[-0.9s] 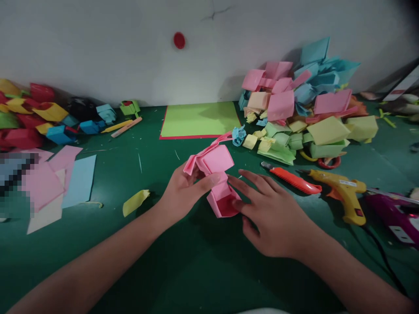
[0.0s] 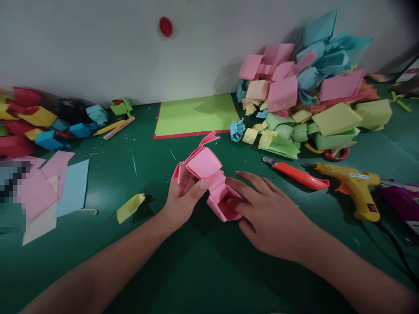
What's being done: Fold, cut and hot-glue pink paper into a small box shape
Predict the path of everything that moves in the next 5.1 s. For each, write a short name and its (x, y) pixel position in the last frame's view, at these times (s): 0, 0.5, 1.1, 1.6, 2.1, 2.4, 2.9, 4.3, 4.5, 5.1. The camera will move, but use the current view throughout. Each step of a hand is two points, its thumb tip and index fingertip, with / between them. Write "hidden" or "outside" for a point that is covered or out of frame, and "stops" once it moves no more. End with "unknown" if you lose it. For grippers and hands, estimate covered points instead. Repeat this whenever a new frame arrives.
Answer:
pink folded paper box: (211, 179) (210, 182) (212, 183) (210, 183) (211, 185) (210, 187) (211, 188) (231, 220) (232, 223) (229, 230)
left hand: (206, 181)/(206, 164) (203, 186)/(204, 170) (206, 186)/(204, 168) (204, 182)/(202, 168) (204, 184)/(201, 170) (204, 185)/(203, 172) (205, 186)/(203, 171) (227, 239)/(223, 192) (227, 244)/(226, 192) (221, 251)/(229, 197)
right hand: (240, 216)/(232, 209) (241, 218)/(233, 214) (242, 220)/(236, 217) (239, 223)/(231, 218) (241, 227)/(234, 225) (241, 232)/(231, 220) (241, 229)/(234, 221) (243, 227)/(237, 202) (242, 236)/(236, 210) (236, 247)/(234, 216)

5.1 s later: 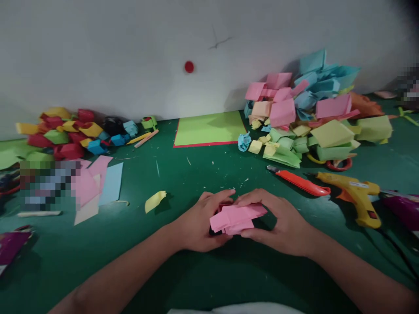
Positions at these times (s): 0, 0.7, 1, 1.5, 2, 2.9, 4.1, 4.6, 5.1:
pink folded paper box: (234, 219) (230, 223) (231, 220) (228, 223) (226, 222) (224, 210) (225, 211) stops
left hand: (228, 238)/(235, 192) (223, 244)/(236, 218) (223, 242)/(230, 199) (224, 238)/(232, 222) (227, 241)/(231, 219) (222, 222)/(227, 225) (222, 220)/(228, 201) (225, 225)/(228, 206) (225, 224)/(231, 207)
right hand: (240, 231)/(239, 207) (232, 232)/(238, 211) (237, 230)/(238, 213) (237, 236)/(235, 220) (240, 225)/(234, 221) (241, 222)/(235, 185) (233, 227)/(226, 193) (236, 225)/(226, 195) (234, 226)/(228, 190)

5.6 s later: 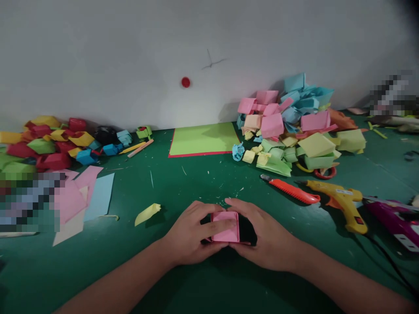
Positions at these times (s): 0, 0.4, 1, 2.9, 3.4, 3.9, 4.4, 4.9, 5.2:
pink folded paper box: (226, 228) (225, 226) (226, 222) (226, 207) (226, 207) (227, 206) (232, 206) stops
white marker pen: (16, 234) (16, 234) (16, 234) (16, 234) (54, 213) (82, 198) (259, 268) (277, 244) (280, 242)
left hand: (226, 244)/(232, 223) (226, 242)/(232, 221) (225, 238)/(231, 213) unknown
right hand: (235, 240)/(225, 205) (234, 239)/(225, 204) (235, 235)/(230, 196) (244, 213)/(240, 186) (248, 218)/(238, 199) (248, 216)/(236, 205) (244, 285)/(258, 284) (268, 244)/(288, 253) (279, 240)/(295, 251)

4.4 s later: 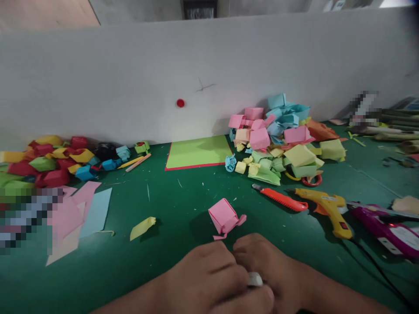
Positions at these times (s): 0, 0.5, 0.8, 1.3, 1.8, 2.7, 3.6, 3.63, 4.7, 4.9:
pink folded paper box: (224, 217) (224, 217) (224, 217) (224, 217) (224, 217) (224, 217) (224, 217) (224, 217) (230, 231) (231, 231)
white marker pen: (253, 279) (267, 252) (267, 249) (255, 246) (249, 266) (273, 254) (290, 203) (290, 203) (267, 246) (265, 247)
clear pen cap: hidden hidden hidden (224, 260) (233, 227) hidden (237, 276) stops
left hand: (257, 307)/(261, 297) (249, 271)/(234, 275) (251, 269)/(233, 272) (242, 260)/(225, 270) (239, 266)/(229, 275) (248, 268)/(235, 285) (234, 247)/(224, 230) (234, 245)/(223, 223) (231, 247)/(232, 215) (229, 245)/(235, 221)
right hand: (234, 294)/(248, 293) (254, 252)/(273, 260) (262, 247)/(279, 258) (262, 238)/(251, 240) (242, 247)/(232, 246) (254, 270)/(262, 273) (275, 199)/(281, 199) (274, 199)/(281, 200) (249, 242)/(248, 246) (247, 244)/(248, 246)

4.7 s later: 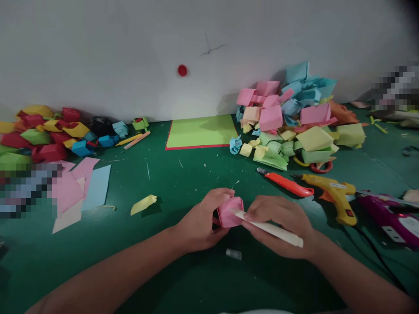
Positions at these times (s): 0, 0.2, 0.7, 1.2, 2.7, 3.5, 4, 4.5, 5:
white marker pen: (269, 229) (267, 229) (262, 225) (261, 225) (276, 219) (275, 217) (275, 221) (264, 234) (268, 230)
left hand: (229, 226)/(234, 197) (228, 225)/(236, 203) (226, 226)/(239, 204) (226, 227)/(239, 205) (226, 225)/(238, 205) (226, 223)/(237, 204) (224, 223)/(235, 204) (228, 224)/(235, 205) (227, 222)/(232, 203)
right hand: (250, 224)/(250, 228) (248, 225)/(250, 228) (246, 223)/(251, 226) (246, 224)/(250, 226) (255, 218)/(261, 217) (256, 218)/(260, 216) (255, 220)/(261, 222) (246, 236)/(252, 239) (252, 228)/(258, 237)

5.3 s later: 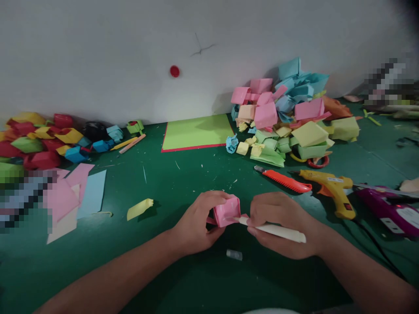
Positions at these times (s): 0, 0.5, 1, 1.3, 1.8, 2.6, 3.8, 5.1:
white marker pen: (270, 229) (274, 227) (262, 227) (264, 226) (267, 226) (265, 225) (264, 232) (258, 232)
right hand: (254, 229)/(261, 236) (253, 228)/(258, 233) (245, 229)/(246, 230) (247, 224)/(252, 230) (250, 223)/(255, 228) (248, 221)/(250, 226) (248, 230)/(252, 235) (242, 229)/(246, 235)

